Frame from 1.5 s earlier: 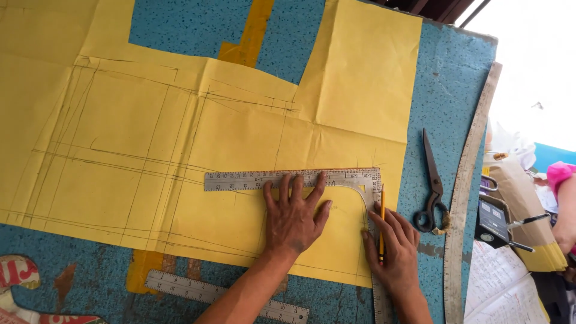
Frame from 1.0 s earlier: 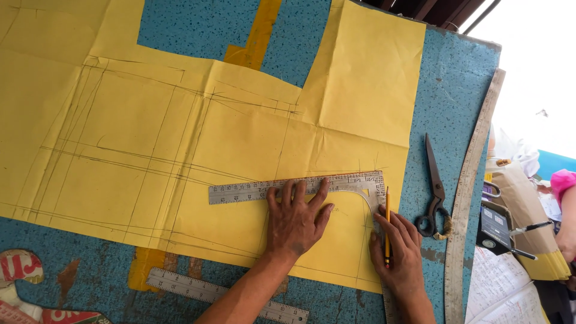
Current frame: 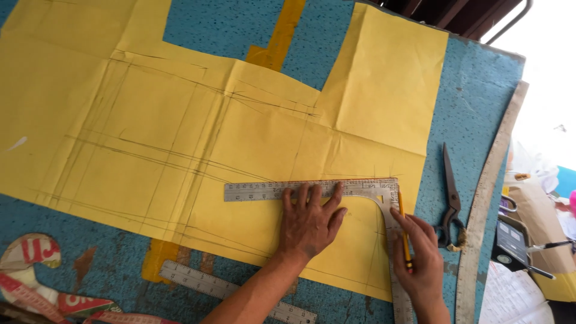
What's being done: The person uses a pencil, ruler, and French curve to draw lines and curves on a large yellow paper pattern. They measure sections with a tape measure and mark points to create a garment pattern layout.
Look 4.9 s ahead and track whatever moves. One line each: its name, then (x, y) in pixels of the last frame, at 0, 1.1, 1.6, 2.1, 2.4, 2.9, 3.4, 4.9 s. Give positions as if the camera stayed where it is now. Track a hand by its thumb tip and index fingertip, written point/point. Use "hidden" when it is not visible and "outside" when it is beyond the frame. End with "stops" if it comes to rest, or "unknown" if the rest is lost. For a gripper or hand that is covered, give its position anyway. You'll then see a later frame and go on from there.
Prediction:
metal L-square ruler: (392, 196) (389, 205) (428, 168) (459, 150) (313, 96) stops
yellow pencil: (404, 231) (429, 290) (440, 278) (454, 237) (309, 179) (275, 112) (272, 114) (273, 126)
large yellow pattern paper: (212, 144) (212, 144) (167, 136) (146, 144) (154, 143) (150, 137) stops
left hand: (344, 209)/(339, 184) (333, 210)/(333, 184) (170, 183)/(154, 148) (139, 183)/(128, 148) (136, 184)/(126, 150) (144, 179)/(131, 149) stops
right hand: (394, 235)/(394, 211) (406, 289)/(421, 277) (414, 268)/(436, 262) (424, 224)/(446, 217) (302, 178)/(301, 162) (273, 111)/(262, 108) (266, 116)/(259, 113) (266, 125)/(259, 129)

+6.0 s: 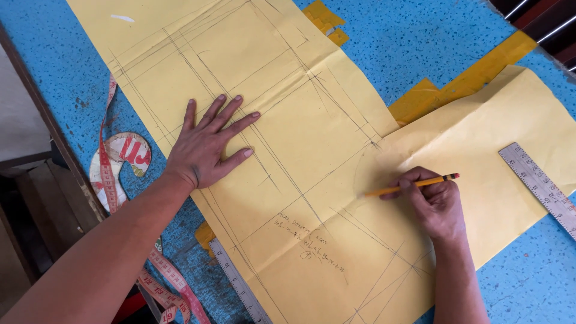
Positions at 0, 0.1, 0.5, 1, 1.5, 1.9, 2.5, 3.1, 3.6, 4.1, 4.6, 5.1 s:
yellow pencil: (409, 185) (405, 181) (407, 196) (407, 196) (410, 202) (409, 201) (414, 169) (410, 169) (401, 182) (401, 180) (400, 198) (397, 189)
right hand: (401, 182)/(391, 187) (400, 179)/(390, 184) (398, 191)/(391, 198) (400, 195)/(393, 202) (402, 196)/(397, 203) (402, 199)/(399, 206) (412, 165)/(402, 156) (408, 168)/(396, 159) (400, 179)/(387, 173) (400, 180)/(386, 176) (398, 191)/(385, 194) (400, 184)/(387, 195)

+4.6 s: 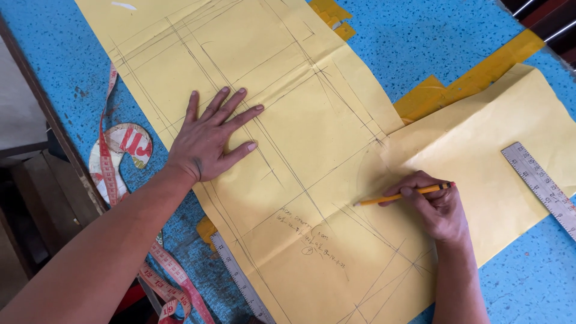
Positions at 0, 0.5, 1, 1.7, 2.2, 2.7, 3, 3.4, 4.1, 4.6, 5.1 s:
yellow pencil: (404, 194) (401, 186) (407, 200) (409, 202) (404, 196) (449, 188) (427, 255) (413, 318) outside outside outside
left hand: (257, 145)/(261, 109) (254, 143)/(260, 106) (253, 143)/(260, 106) (254, 143)/(261, 106) (255, 143)/(261, 106) (266, 153)/(272, 114) (279, 167)/(280, 127) (250, 165)/(259, 117) (138, 197)/(178, 174) (167, 215)/(205, 195) (171, 214)/(203, 199)
right hand: (402, 187)/(389, 190) (404, 180)/(390, 192) (405, 189)/(395, 206) (405, 187)/(401, 210) (405, 184)/(394, 203) (450, 168)/(435, 192) (414, 262)/(417, 257) outside/(426, 311) outside outside outside

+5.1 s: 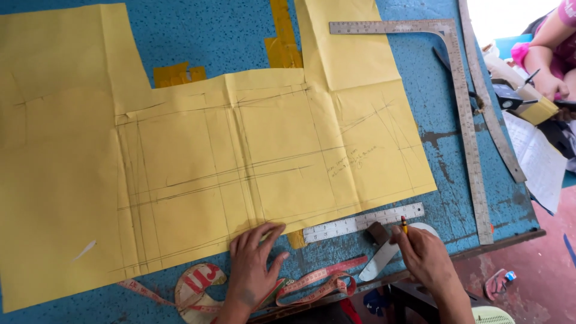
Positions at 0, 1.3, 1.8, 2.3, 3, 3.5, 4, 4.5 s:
yellow pencil: (404, 225) (335, 285) (431, 279) (384, 244) (313, 192) (313, 199) (315, 217) (315, 223)
red and white printed cardboard French curve: (196, 306) (229, 300) (210, 291) (260, 162) (333, 122) (355, 115) stops
left hand: (286, 252)/(284, 227) (214, 302)/(203, 287) (208, 276)/(184, 270) (235, 145)/(220, 129) (304, 117)/(335, 113) (345, 108)/(365, 99) (348, 105)/(365, 94) (344, 100)/(363, 95)
right hand: (395, 229)/(396, 250) (336, 295)/(333, 279) (426, 284)/(420, 269) unknown

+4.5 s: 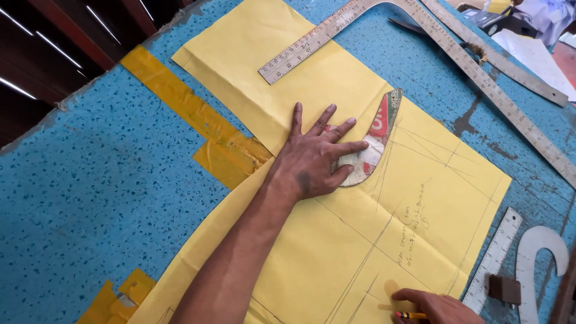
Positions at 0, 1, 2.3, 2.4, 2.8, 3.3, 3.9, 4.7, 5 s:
yellow pencil: (410, 316) (403, 312) (427, 187) (422, 181) (421, 172) (391, 201) (390, 184) (455, 186) (454, 187)
left hand: (351, 167)/(367, 143) (354, 173)/(370, 148) (355, 176)/(366, 149) (355, 176)/(367, 150) (354, 176)/(366, 150) (354, 178)/(366, 152) (352, 175)/(366, 151) (360, 181)/(368, 154) (361, 184)/(370, 153)
right hand: (393, 313)/(395, 293) (389, 313)/(393, 291) (422, 188)/(414, 180) (422, 182)/(413, 175) (417, 173)/(410, 165) (375, 199)/(372, 196) (386, 182)/(377, 184) (472, 183)/(450, 179) (473, 188)/(449, 180)

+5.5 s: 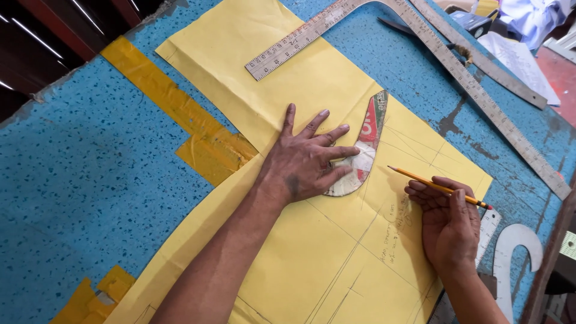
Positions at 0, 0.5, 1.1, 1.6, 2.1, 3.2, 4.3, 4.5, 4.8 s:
yellow pencil: (439, 187) (439, 189) (437, 189) (417, 175) (380, 183) (434, 128) (414, 162) (361, 148) (336, 152)
red and white printed cardboard French curve: (356, 167) (356, 169) (359, 168) (357, 168) (357, 169) (359, 169) (244, 268) (242, 267) (242, 264)
left hand: (351, 170)/(361, 150) (343, 169)/(358, 151) (345, 170)/(360, 150) (346, 173)/(358, 152) (346, 172)/(358, 153) (346, 172)/(359, 153) (267, 303)/(209, 300) (265, 293)/(210, 293) (267, 292)/(210, 289)
right hand: (459, 189)/(435, 181) (456, 191)/(433, 182) (451, 191)/(430, 182) (414, 173)/(403, 175) (374, 183)/(375, 195) (430, 119)/(414, 126) (417, 156)/(405, 171) (365, 152)/(355, 158) (343, 145)/(329, 156)

